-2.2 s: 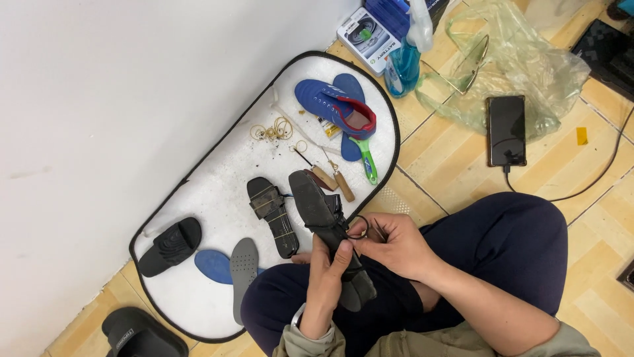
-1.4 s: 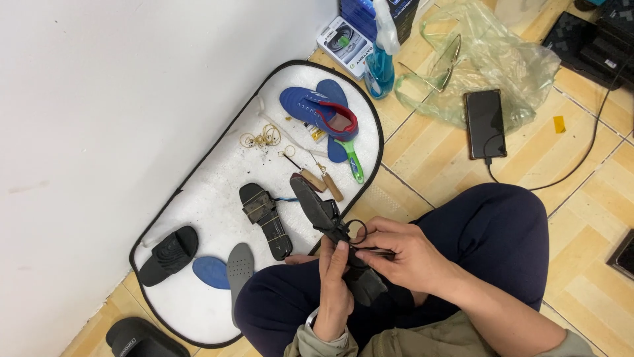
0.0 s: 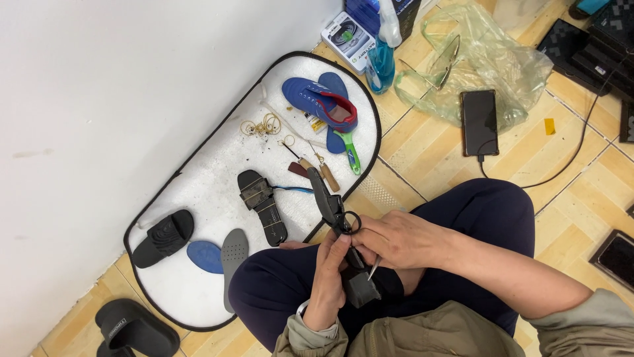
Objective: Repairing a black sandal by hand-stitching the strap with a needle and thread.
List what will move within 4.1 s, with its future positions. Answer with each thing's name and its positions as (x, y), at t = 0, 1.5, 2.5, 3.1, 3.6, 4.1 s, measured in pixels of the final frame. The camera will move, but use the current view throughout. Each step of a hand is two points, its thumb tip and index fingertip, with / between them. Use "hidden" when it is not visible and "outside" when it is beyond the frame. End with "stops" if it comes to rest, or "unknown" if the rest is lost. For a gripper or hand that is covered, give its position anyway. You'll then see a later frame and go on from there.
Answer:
black strappy heeled sandal: (343, 234) (339, 232) (341, 238) (340, 241) (337, 241) (329, 237)
metal tweezers: (375, 266) (370, 252) (367, 233) (371, 236) (366, 233) (373, 238)
left hand: (346, 233)/(358, 226) (345, 233)/(352, 223) (344, 240)/(349, 231) (343, 244)/(348, 231) (343, 243)/(347, 228) (337, 246)/(332, 227)
right hand: (361, 246)/(365, 246) (357, 235)/(354, 232) (358, 240)/(349, 225) (361, 234)/(349, 237) (356, 239)/(347, 237) (364, 240)/(351, 242)

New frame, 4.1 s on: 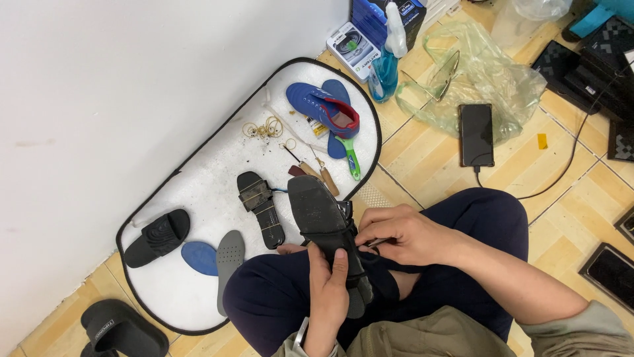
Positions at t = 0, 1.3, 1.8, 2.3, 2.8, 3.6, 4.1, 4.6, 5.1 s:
black strappy heeled sandal: (332, 240) (339, 247) (337, 254) (331, 249) (331, 244) (336, 250) (336, 275) (336, 253) (342, 247)
metal tweezers: (376, 242) (373, 240) (370, 259) (379, 261) (368, 237) (374, 230) (376, 260) (382, 251) (376, 256)
left hand: (339, 249)/(334, 230) (344, 249)/(344, 231) (340, 256)/(341, 235) (345, 261)/(336, 241) (347, 259)/(337, 246) (346, 266)/(318, 260) (351, 291)/(352, 287) (359, 271)/(354, 263) (348, 265)/(351, 268)
right hand: (367, 244)/(355, 245) (385, 228)/(367, 241) (368, 249)/(345, 251) (375, 258)/(359, 247) (363, 243)/(363, 226) (357, 245)/(366, 231) (357, 271)/(369, 266) (365, 259)/(374, 253) (364, 260)/(367, 249)

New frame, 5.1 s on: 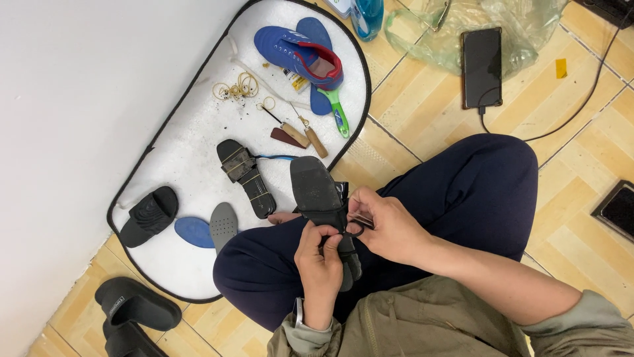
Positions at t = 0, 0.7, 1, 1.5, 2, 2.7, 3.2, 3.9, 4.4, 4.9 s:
black strappy heeled sandal: (325, 216) (323, 206) (317, 203) (313, 207) (313, 205) (305, 203) (305, 206) (310, 208) (325, 216) (330, 215)
metal tweezers: (363, 222) (329, 238) (333, 232) (346, 224) (382, 242) (387, 257) (395, 280) (413, 283) (381, 249) (368, 226)
left hand: (334, 234)/(336, 236) (332, 232)/(342, 224) (329, 225)/(333, 228) (327, 220)/(330, 222) (332, 219)/(332, 221) (326, 218)/(326, 218) (326, 217)/(324, 217) (329, 219)/(329, 219) (342, 227)/(343, 229) (331, 231)/(328, 223)
right hand: (349, 227)/(352, 216) (352, 219)/(328, 223) (356, 215)/(329, 220) (345, 226)/(334, 206) (351, 231)/(344, 224) (344, 256)/(351, 256) (355, 283)/(359, 282) (371, 286)/(375, 283) (353, 216)/(357, 208) (351, 191)/(352, 186)

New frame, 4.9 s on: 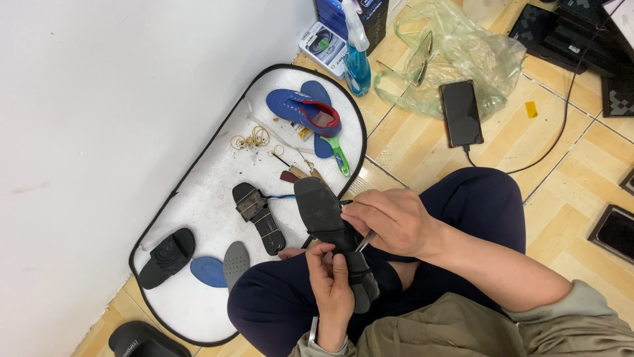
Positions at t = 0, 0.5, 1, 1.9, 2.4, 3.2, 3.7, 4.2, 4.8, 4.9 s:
black strappy heeled sandal: (335, 238) (335, 237) (333, 242) (332, 245) (331, 246) (330, 243) (333, 238) (325, 229) stops
metal tweezers: (366, 241) (366, 233) (364, 258) (366, 241) (363, 239) (393, 209) (379, 221) (378, 252) (383, 233) (381, 242)
left hand: (337, 256)/(335, 249) (350, 251)/(340, 250) (365, 262)/(342, 255) (343, 251)/(331, 264) (347, 255)/(331, 263) (347, 258)/(327, 259) (347, 251)/(329, 252) (345, 243)/(329, 250) (344, 249)/(329, 252) (343, 250)/(327, 252)
right hand: (349, 212)/(350, 208) (349, 208)/(349, 206) (337, 238)/(340, 234) (336, 237)/(337, 236) (331, 234)/(334, 232) (369, 203)/(370, 208) (367, 225)/(370, 236) (364, 227)/(349, 228) (357, 238)/(349, 230) (356, 236)/(351, 233)

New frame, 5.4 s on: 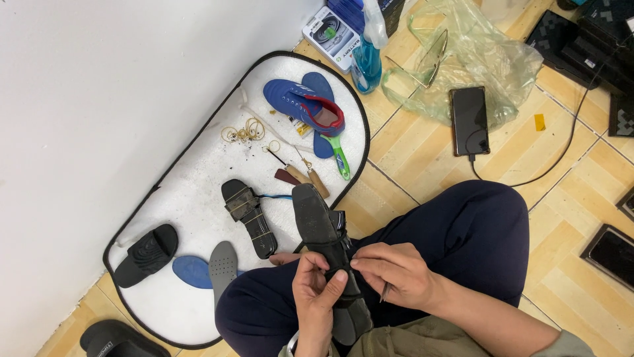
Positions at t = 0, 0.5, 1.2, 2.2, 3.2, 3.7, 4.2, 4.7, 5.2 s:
black strappy heeled sandal: (331, 254) (325, 255) (330, 256) (326, 252) (331, 258) (326, 254) (319, 249) stops
metal tweezers: (385, 288) (387, 278) (384, 285) (390, 271) (391, 283) (385, 283) (378, 248) (376, 236) (359, 256)
left hand: (344, 270)/(326, 273) (347, 271)/(329, 276) (352, 270)/(335, 275) (343, 265)/(325, 273) (351, 279)/(330, 286) (349, 269)/(327, 284) (338, 258)/(317, 274) stops
right hand: (359, 266)/(354, 261) (357, 270)/(357, 263) (364, 260)/(363, 261) (359, 271)/(354, 256) (366, 275)/(367, 271) (365, 270)/(368, 266) (355, 254)/(359, 255) (352, 257)/(357, 241) (357, 262)/(352, 250)

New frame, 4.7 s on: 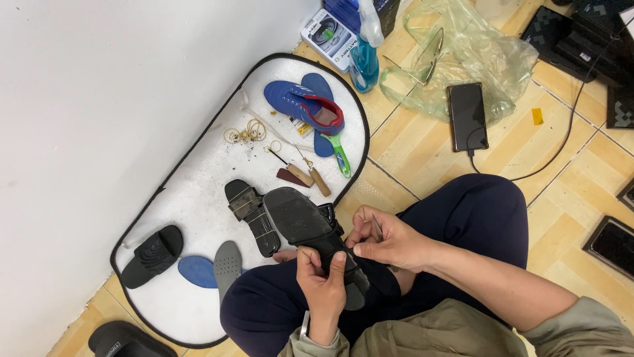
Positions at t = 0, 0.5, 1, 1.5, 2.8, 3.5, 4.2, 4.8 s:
black strappy heeled sandal: (319, 243) (323, 246) (321, 244) (322, 249) (331, 239) (332, 239) (327, 235) (327, 235)
metal tweezers: (376, 229) (360, 250) (364, 232) (372, 246) (383, 253) (386, 254) (382, 242) (378, 254)
left hand: (338, 251)/(319, 270) (340, 252)/(319, 268) (343, 254)/(319, 273) (342, 257)/(320, 273) (332, 259)/(342, 240) (334, 259)/(338, 237) (330, 253)/(328, 240) (334, 252)/(322, 245)
right hand: (353, 250)/(358, 235) (358, 255)/(353, 244) (357, 255)/(352, 239) (358, 254)/(360, 239) (377, 255)/(351, 242) (385, 254)/(361, 259) (368, 253)/(347, 241) (355, 264)/(345, 255)

